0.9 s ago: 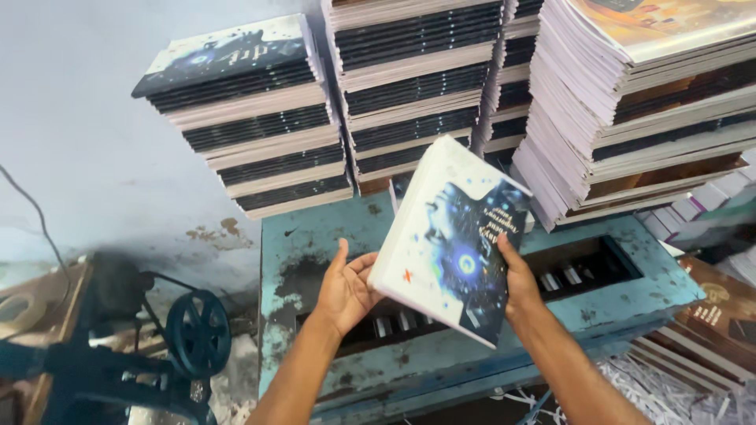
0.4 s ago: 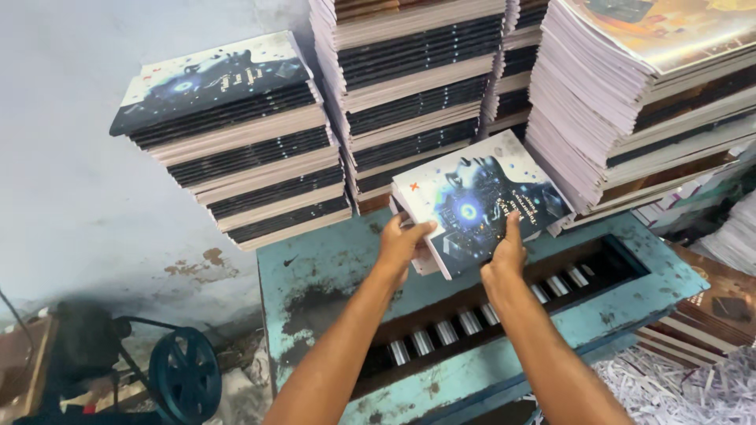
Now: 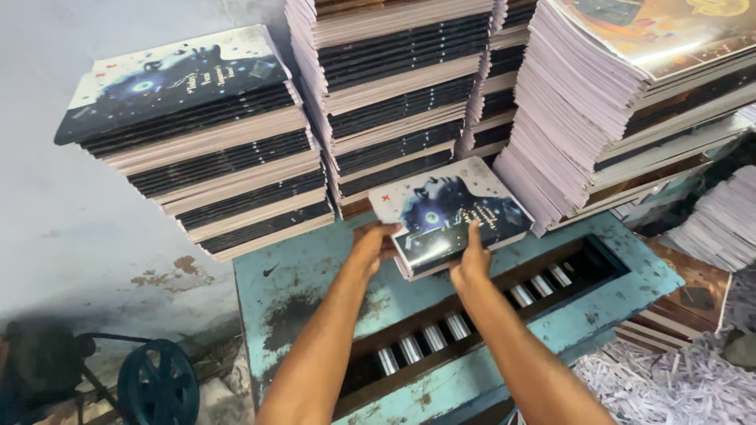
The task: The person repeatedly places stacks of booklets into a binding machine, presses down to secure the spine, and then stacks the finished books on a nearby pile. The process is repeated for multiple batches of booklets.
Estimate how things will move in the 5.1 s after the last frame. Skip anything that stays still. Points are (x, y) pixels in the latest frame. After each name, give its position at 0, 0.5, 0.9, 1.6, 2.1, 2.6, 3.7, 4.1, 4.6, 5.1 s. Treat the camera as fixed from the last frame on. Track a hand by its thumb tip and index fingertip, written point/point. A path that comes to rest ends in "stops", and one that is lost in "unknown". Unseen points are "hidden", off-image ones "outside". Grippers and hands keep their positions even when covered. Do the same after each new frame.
bundle of blue-and-white booklets: (175, 90) (175, 90) (175, 90) (175, 90) (175, 90) (175, 90) (175, 90) (184, 94) (174, 111) (186, 121)
left hand: (397, 228)/(398, 224) (394, 227)/(394, 225) (394, 228)/(395, 227) (403, 219)/(403, 217) (410, 209)/(415, 207) (360, 212)/(358, 206) (113, 195)/(98, 154) (116, 185)/(108, 160) (55, 139)/(93, 155) (80, 168)/(103, 164)
right hand: (475, 221)/(466, 227) (465, 230)/(457, 232) (465, 237)/(471, 266) (459, 237)/(464, 265) (458, 239)/(466, 265) (444, 244)/(464, 281) (280, 139)/(290, 91) (283, 134)/(296, 88) (295, 105)/(298, 116) (288, 95)/(293, 102)

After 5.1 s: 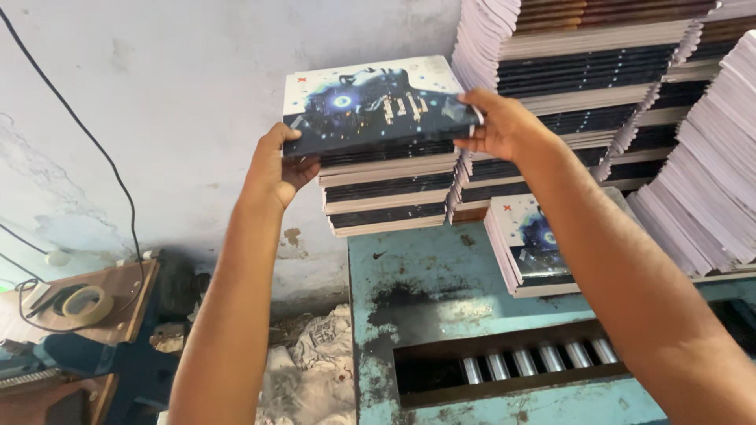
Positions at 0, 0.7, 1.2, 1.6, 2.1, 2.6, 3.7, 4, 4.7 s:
bundle of blue-and-white booklets: (378, 109) (407, 238) (414, 275) (418, 275) (419, 278) (427, 290) (564, 361) (610, 358) (633, 357)
left hand: (294, 133)/(301, 133) (345, 272)/(345, 245) (348, 295)/(347, 255) (351, 288)/(348, 250) (408, 295)/(401, 224) (408, 299)/(396, 262) (552, 381)/(541, 354) (573, 367)/(570, 347) (593, 363)/(588, 337)
right hand: (467, 100)/(461, 106) (473, 265)/(464, 230) (477, 280)/(476, 243) (474, 276)/(472, 250) (473, 279)/(469, 250) (482, 300)/(478, 266) (605, 366)/(596, 336) (659, 363)/(647, 315) outside

